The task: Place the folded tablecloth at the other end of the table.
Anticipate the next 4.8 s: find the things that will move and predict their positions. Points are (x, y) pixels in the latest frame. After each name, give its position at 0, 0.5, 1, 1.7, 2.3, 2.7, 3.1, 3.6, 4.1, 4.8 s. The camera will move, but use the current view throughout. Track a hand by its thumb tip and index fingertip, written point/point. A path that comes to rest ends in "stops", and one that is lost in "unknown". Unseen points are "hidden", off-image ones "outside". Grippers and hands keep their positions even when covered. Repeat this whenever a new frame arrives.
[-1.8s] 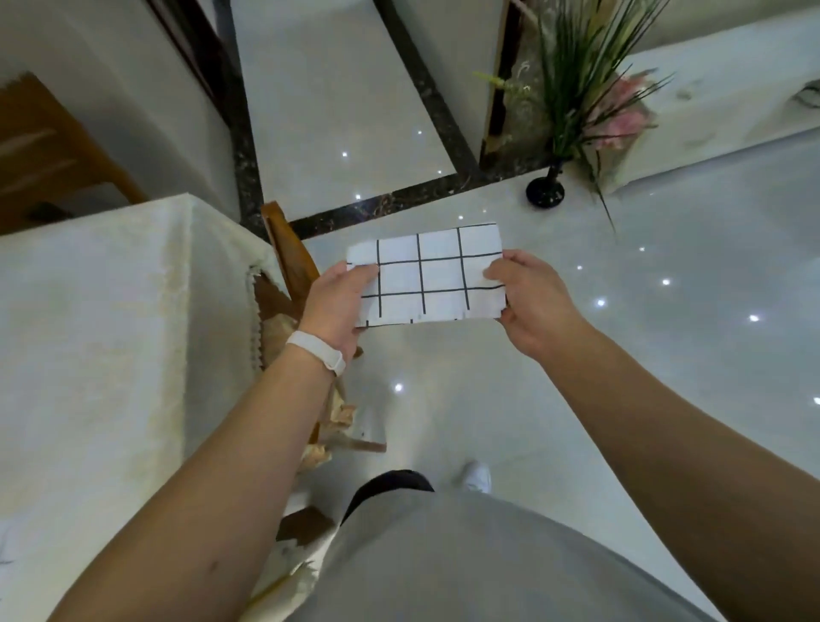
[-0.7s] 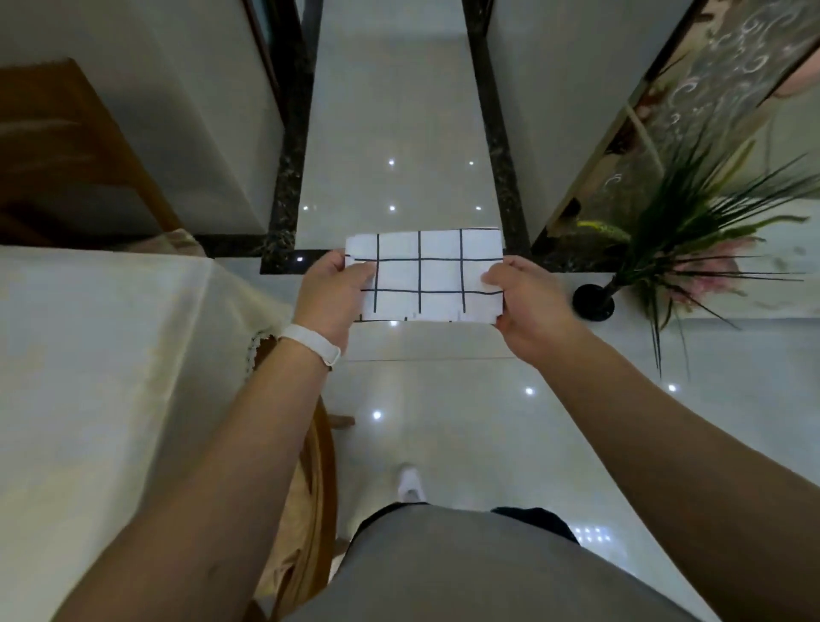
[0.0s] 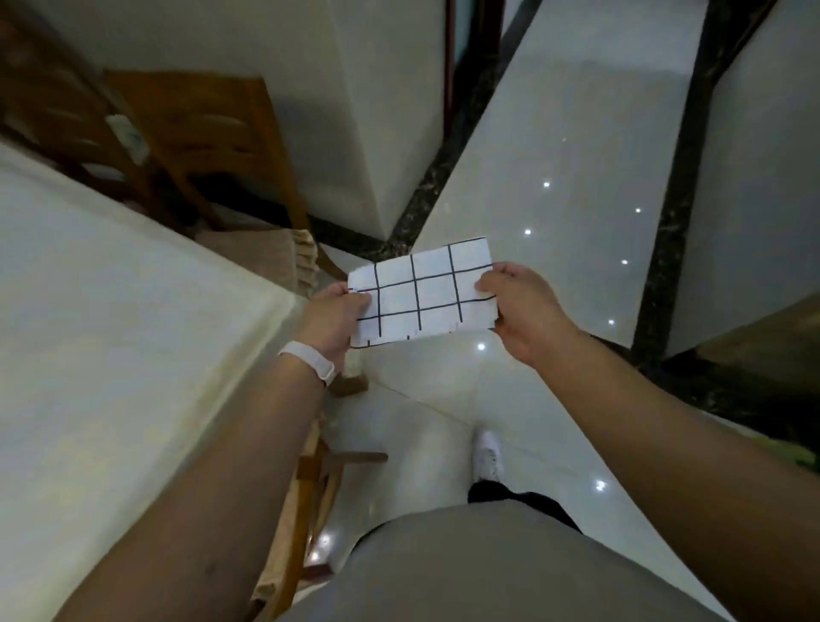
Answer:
small folded white grid cloth: (422, 292) (368, 256) (288, 232) (191, 298) (227, 330) (230, 333) (230, 332) (232, 335) (222, 328) (212, 327)
left hand: (367, 296)/(371, 286) (324, 267)/(324, 259) (233, 240)/(228, 224) (129, 313)/(118, 308) (159, 346)/(154, 351) (156, 349)/(148, 353) (195, 332)/(168, 330) (213, 335)/(177, 327) (190, 333)/(170, 326) (167, 351)/(143, 368)
right hand: (477, 289)/(472, 277) (416, 216)/(405, 211) (310, 185)/(298, 182) (184, 242)/(176, 246) (220, 279)/(209, 278) (225, 283)/(226, 275) (216, 290)/(201, 289) (231, 308)/(202, 303) (222, 299)/(204, 296) (179, 315)/(154, 325)

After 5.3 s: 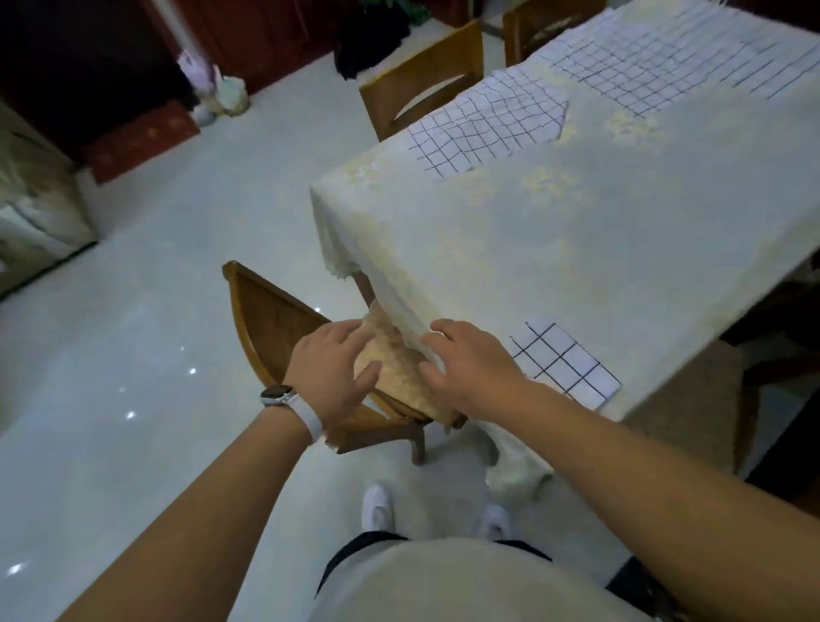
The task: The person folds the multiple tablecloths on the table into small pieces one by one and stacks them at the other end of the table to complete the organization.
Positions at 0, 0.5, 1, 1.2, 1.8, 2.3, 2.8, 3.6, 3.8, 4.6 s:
left hand: (380, 359)/(374, 334) (169, 373)/(170, 350) (67, 369)/(75, 348) (54, 351)/(62, 331) (53, 223)/(58, 211) (69, 166)/(75, 157) (92, 106)/(100, 99) (225, 49)/(234, 44) (258, 26)/(268, 19) outside
right hand: (422, 359)/(423, 335) (216, 360)/(233, 342) (108, 342)/(124, 318) (105, 322)/(120, 303) (86, 211)/(99, 202) (104, 152)/(116, 146) (105, 97)/(121, 91) (242, 53)/(259, 53) (274, 32)/(290, 32) outside

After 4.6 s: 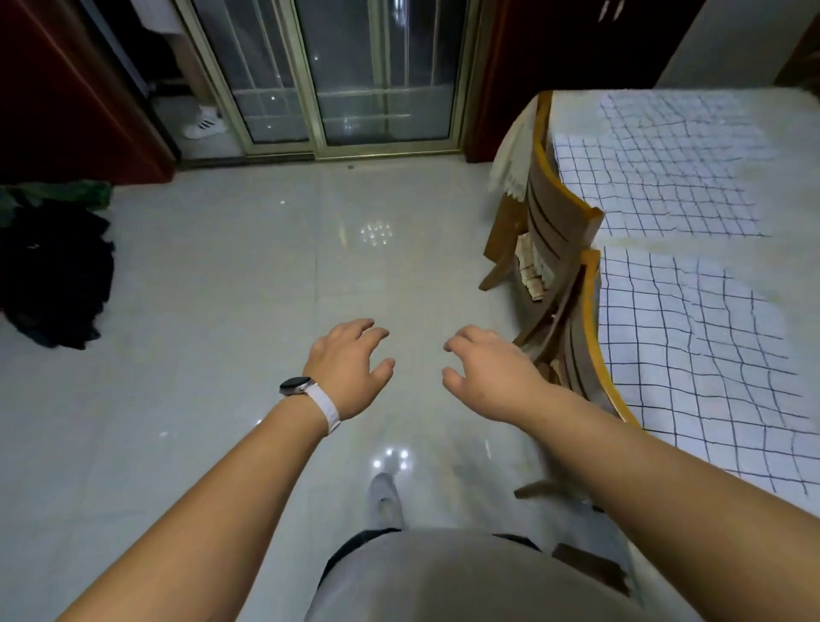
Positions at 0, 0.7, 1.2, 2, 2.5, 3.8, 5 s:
left hand: (389, 357)/(383, 327) (393, 223)/(394, 206) (477, 123)/(478, 111) (501, 57)/(507, 49) (472, 8)/(478, 9) outside (694, 14)/(705, 26)
right hand: (444, 366)/(447, 344) (444, 222)/(452, 214) (513, 124)/(519, 123) (534, 61)/(540, 64) (508, 21)/(517, 25) (615, 8)/(622, 20) (670, 25)/(674, 41)

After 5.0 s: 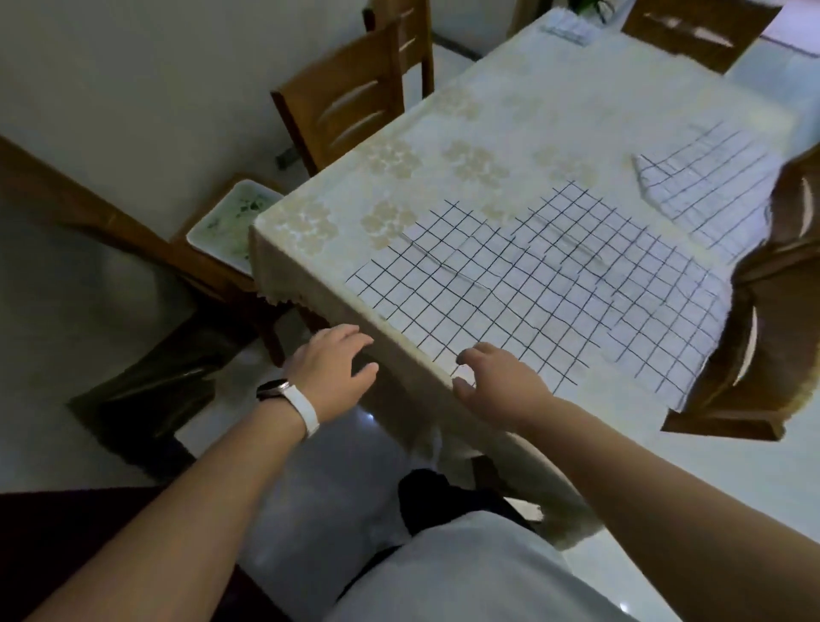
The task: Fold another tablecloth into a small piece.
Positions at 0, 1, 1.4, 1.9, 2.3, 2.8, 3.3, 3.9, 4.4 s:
white grid-patterned tablecloth: (471, 298) (471, 298) (485, 302) (483, 303) (482, 304) (484, 304) (489, 304) (490, 298) (484, 290)
left hand: (374, 361)/(370, 336) (468, 284)/(470, 267) (481, 287)/(489, 274) (478, 288)/(480, 284) (483, 272)/(488, 267) (485, 245)/(490, 238) (491, 224)/(493, 215) (485, 204)/(480, 209) (479, 196)/(473, 199)
right hand: (451, 376)/(455, 354) (509, 309)/(511, 304) (499, 309)/(506, 301) (494, 304)/(503, 296) (497, 303)/(506, 301) (537, 290)/(546, 288) (570, 268)/(578, 259) (582, 273)/(583, 273) (592, 274)/(592, 269)

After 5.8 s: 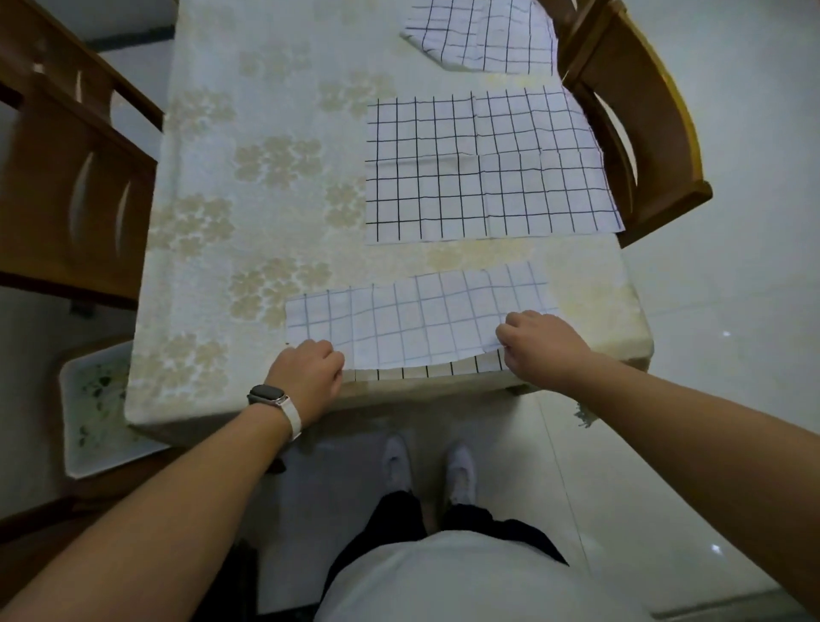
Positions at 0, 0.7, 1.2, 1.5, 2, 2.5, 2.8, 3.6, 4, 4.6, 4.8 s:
white grid-patterned tablecloth: (420, 321) (416, 329) (409, 332) (370, 350) (381, 356) (386, 348) (372, 341) (445, 316) (461, 306) (463, 321) (463, 322)
left hand: (328, 380)/(323, 381) (323, 402)/(321, 388) (281, 374)/(276, 372) (275, 369)/(269, 372) (285, 358)/(279, 369) (271, 354)/(273, 364) (249, 326)/(250, 335) (420, 313)/(416, 323) (494, 326)/(486, 335) (520, 356)/(510, 364) (531, 366)/(513, 366)
right hand: (509, 346)/(511, 344) (495, 372)/(495, 359) (366, 331)/(363, 323) (297, 331)/(291, 325) (295, 341)/(276, 335) (292, 317)/(286, 323) (277, 285)/(275, 286) (441, 267)/(435, 265) (518, 285)/(510, 280) (547, 319)/(536, 312) (550, 326)/(541, 320)

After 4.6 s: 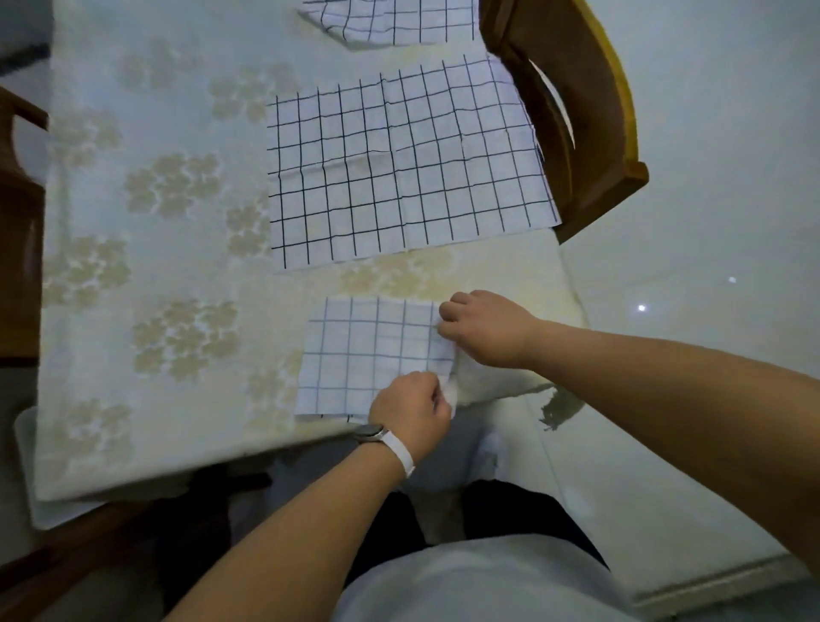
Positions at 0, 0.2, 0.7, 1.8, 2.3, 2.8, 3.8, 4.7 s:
white grid-patterned tablecloth: (378, 355) (379, 356) (383, 363) (368, 369) (366, 368) (368, 369) (375, 376) (373, 398)
left hand: (442, 390)/(432, 401) (456, 400)/(438, 401) (355, 363)/(354, 347) (350, 390)/(366, 318) (326, 405)/(340, 322) (324, 370)/(328, 323) (302, 402)/(298, 389) (296, 379)/(291, 391)
right hand: (475, 340)/(461, 334) (481, 347)/(468, 342) (438, 343)/(429, 333) (368, 369)/(370, 309) (381, 376)/(389, 309) (387, 372)/(396, 312) (343, 365)/(322, 332) (322, 345)/(315, 342)

